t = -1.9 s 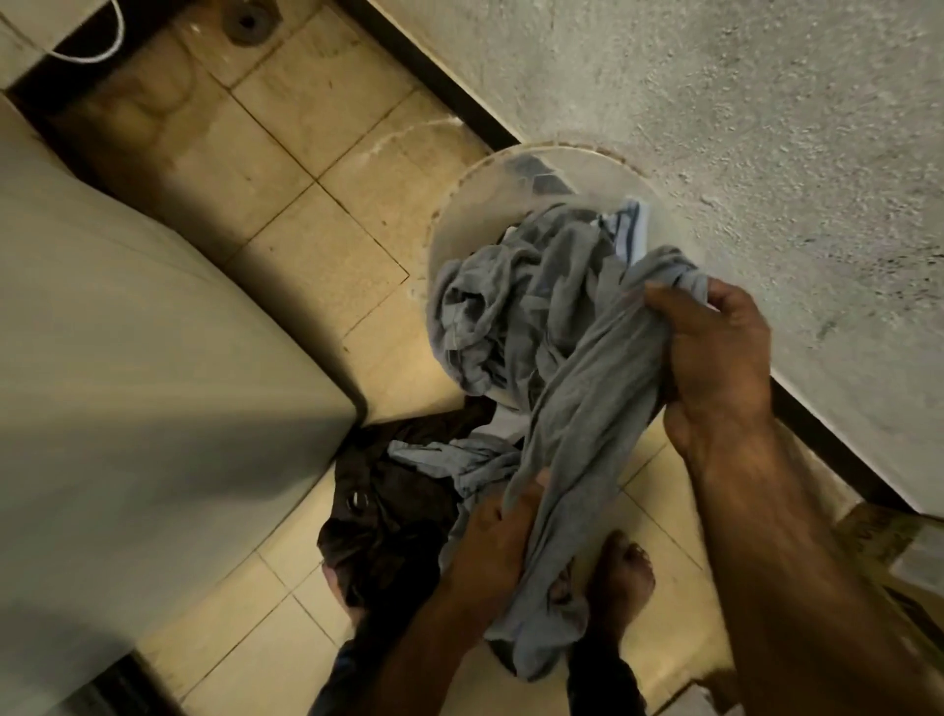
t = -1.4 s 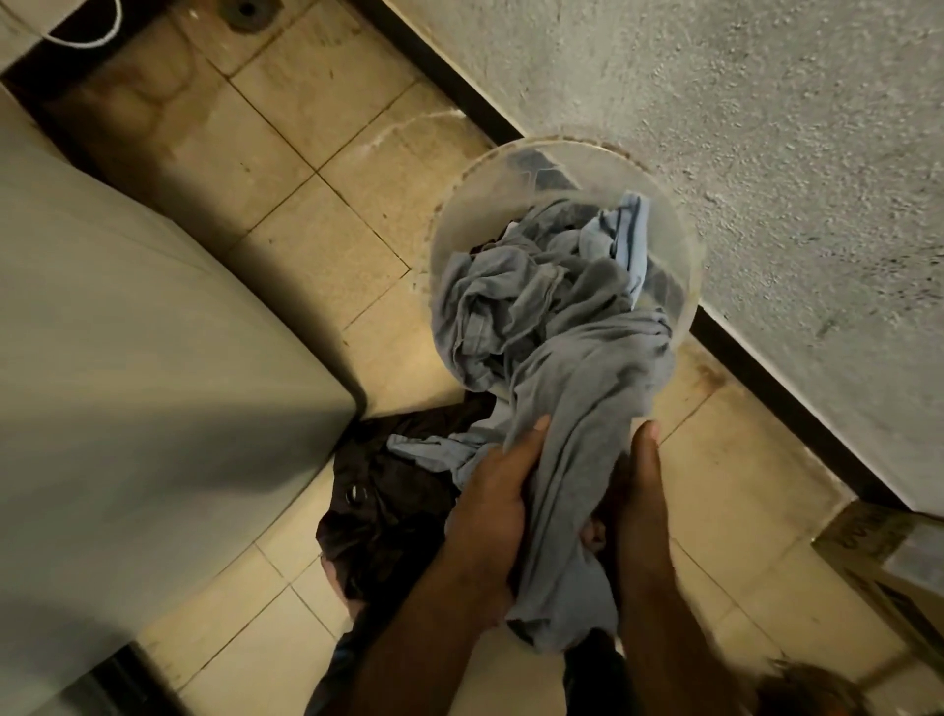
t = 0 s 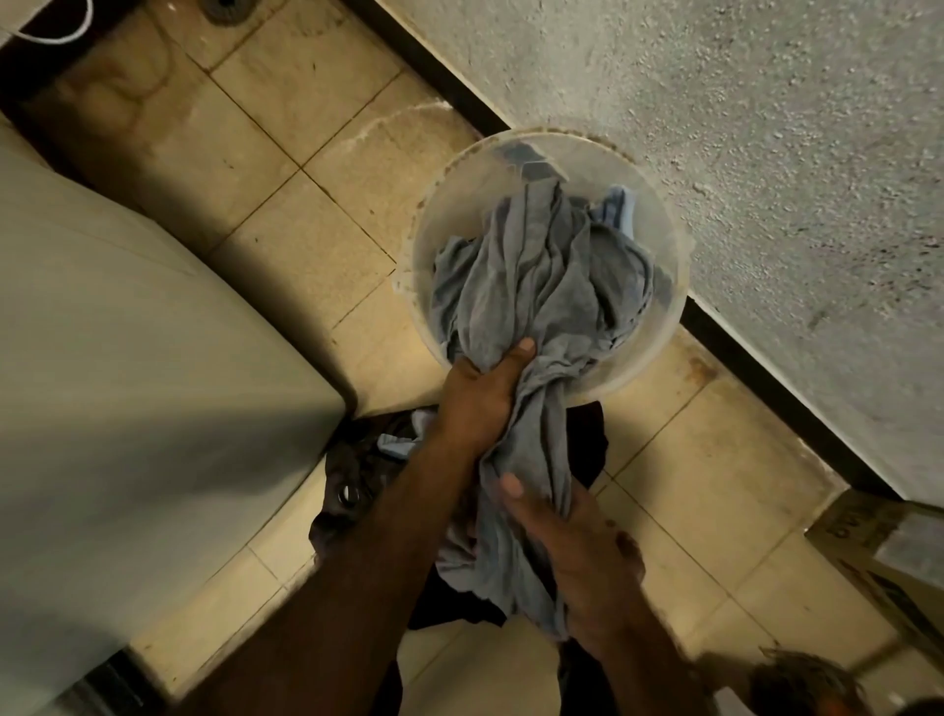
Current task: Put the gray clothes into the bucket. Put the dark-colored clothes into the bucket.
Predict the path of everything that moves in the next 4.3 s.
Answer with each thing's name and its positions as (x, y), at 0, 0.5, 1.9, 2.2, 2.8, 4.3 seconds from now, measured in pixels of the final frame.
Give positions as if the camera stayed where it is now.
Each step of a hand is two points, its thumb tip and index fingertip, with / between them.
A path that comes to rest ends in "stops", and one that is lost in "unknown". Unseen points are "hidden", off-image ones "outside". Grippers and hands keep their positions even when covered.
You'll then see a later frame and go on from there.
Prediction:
gray cloth: (534, 340) (547, 332) (542, 332) (536, 311) (544, 259) (630, 249)
dark brown cloth with white band: (361, 480) (361, 480) (361, 480) (361, 480) (361, 480) (436, 488)
left hand: (529, 339)/(524, 331) (519, 411)/(547, 419) (527, 477)/(546, 477) (513, 394)/(524, 394) (502, 319)/(524, 322) (488, 491)/(474, 480)
right hand: (503, 471)/(499, 436) (525, 360)/(534, 343) (548, 317)/(553, 331) (538, 416)/(506, 422) (539, 339)/(570, 252) (544, 413)/(551, 424)

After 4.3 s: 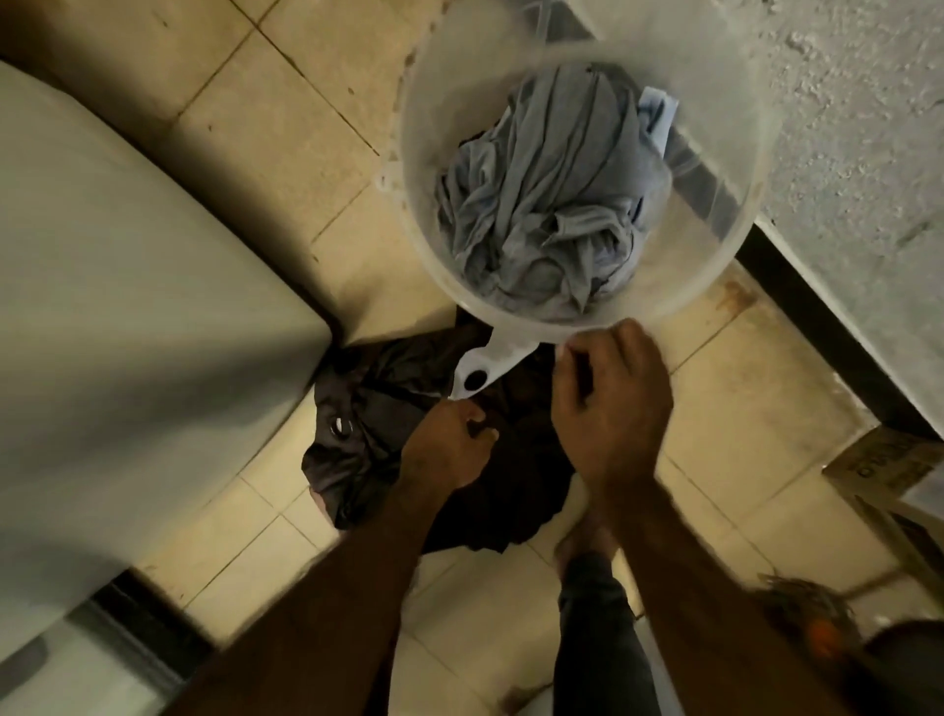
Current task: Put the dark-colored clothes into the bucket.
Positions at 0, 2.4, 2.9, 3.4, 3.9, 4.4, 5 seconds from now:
dark brown cloth with white band: (435, 435) hidden (687, 466) (692, 369) (691, 398) (663, 402) (763, 411)
left hand: (494, 433)/(477, 420) (596, 417)/(587, 383) (599, 321)/(588, 320) (591, 285)/(601, 331) (643, 460)/(652, 411) (639, 257)/(589, 231) (553, 285)/(595, 333)
right hand: (568, 350)/(574, 363) (728, 64)/(661, 72) (669, 360)/(570, 362) (582, 376)/(574, 354) (607, 267)/(586, 276) (603, 399)/(574, 372) (674, 342)/(630, 321)

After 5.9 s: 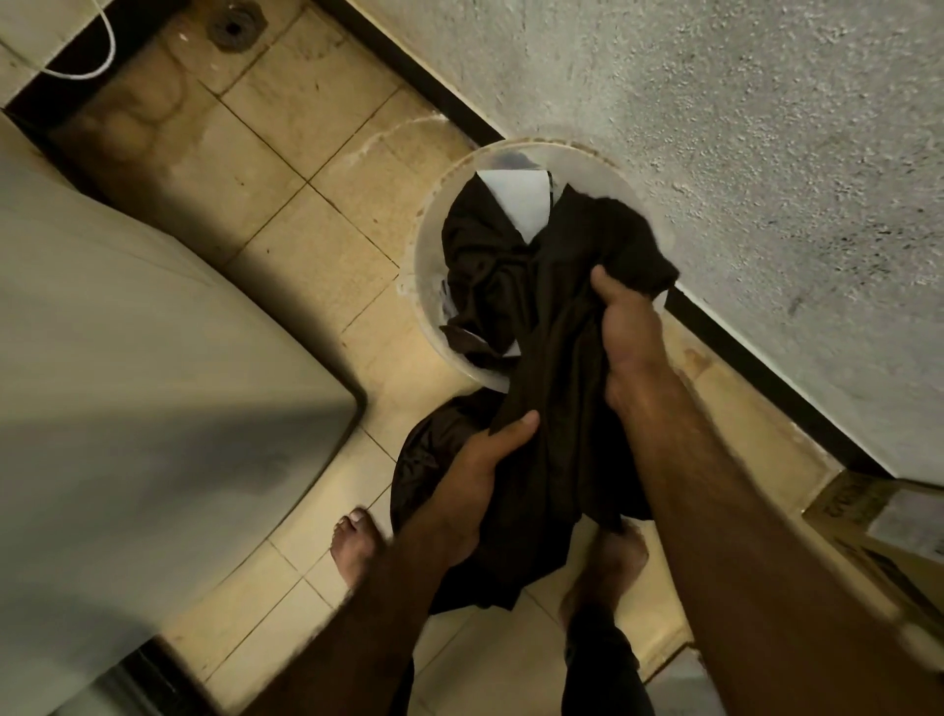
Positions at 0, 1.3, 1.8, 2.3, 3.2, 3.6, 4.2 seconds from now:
dark brown cloth with white band: (546, 376) (514, 362) (524, 340) (550, 354) (514, 371) (506, 367) (540, 360)
left hand: (537, 425)/(561, 427) (513, 427)/(518, 416) (506, 336)/(513, 324) (533, 326)/(531, 319) (521, 476)/(527, 457) (528, 405)/(521, 382) (550, 322)/(539, 317)
right hand: (587, 263)/(576, 267) (495, 303)/(503, 288) (615, 267)/(618, 286) (543, 414)/(540, 391) (535, 267)/(538, 263) (539, 292)/(548, 313) (513, 451)/(517, 436)

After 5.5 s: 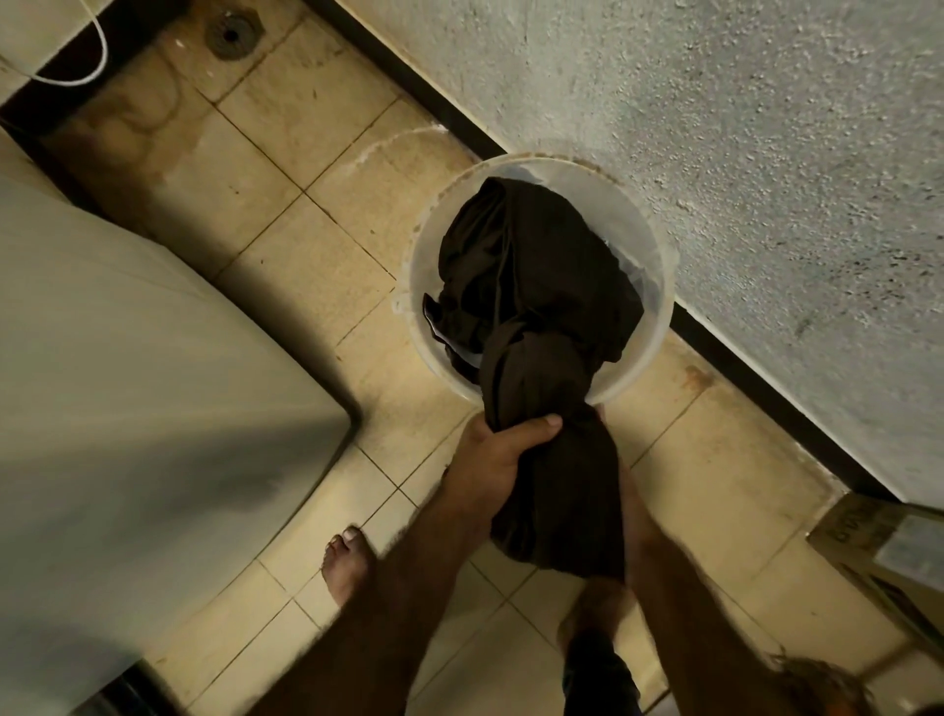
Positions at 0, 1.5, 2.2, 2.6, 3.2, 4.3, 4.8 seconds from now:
dark brown cloth with white band: (538, 347) (540, 335) (544, 336) (540, 302) (576, 330) (522, 285) (525, 281)
left hand: (558, 419)/(554, 401) (550, 378)/(553, 369) (560, 444)/(567, 435) (532, 399)/(536, 386) (589, 278)/(551, 185) (513, 374)/(505, 378) (526, 364)/(528, 355)
right hand: (590, 410)/(547, 414) (521, 491)/(547, 423) (539, 367)/(545, 360) (528, 395)/(536, 397) (577, 443)/(575, 409) (600, 254)/(637, 242) (521, 308)/(567, 268)

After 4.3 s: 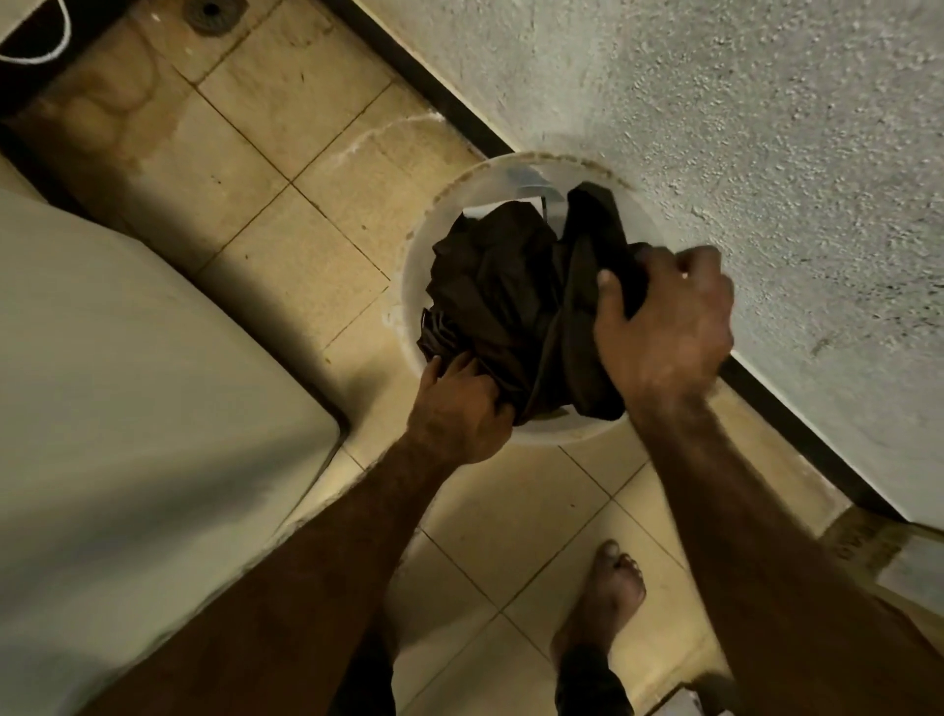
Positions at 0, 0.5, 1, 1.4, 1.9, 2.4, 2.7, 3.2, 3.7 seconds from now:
left hand: (512, 399)/(503, 400) (526, 386)/(527, 374) (533, 370)/(518, 302) (521, 402)/(529, 339) (515, 390)/(507, 315) (506, 356)/(495, 333) (517, 387)/(501, 333) (497, 356)/(487, 325) (505, 357)/(497, 333)
right hand: (610, 273)/(650, 259) (521, 322)/(571, 277) (536, 356)/(596, 289) (526, 384)/(550, 295) (540, 360)/(576, 289) (514, 348)/(538, 289) (532, 354)/(549, 307) (544, 344)/(552, 321) (547, 354)/(555, 353)

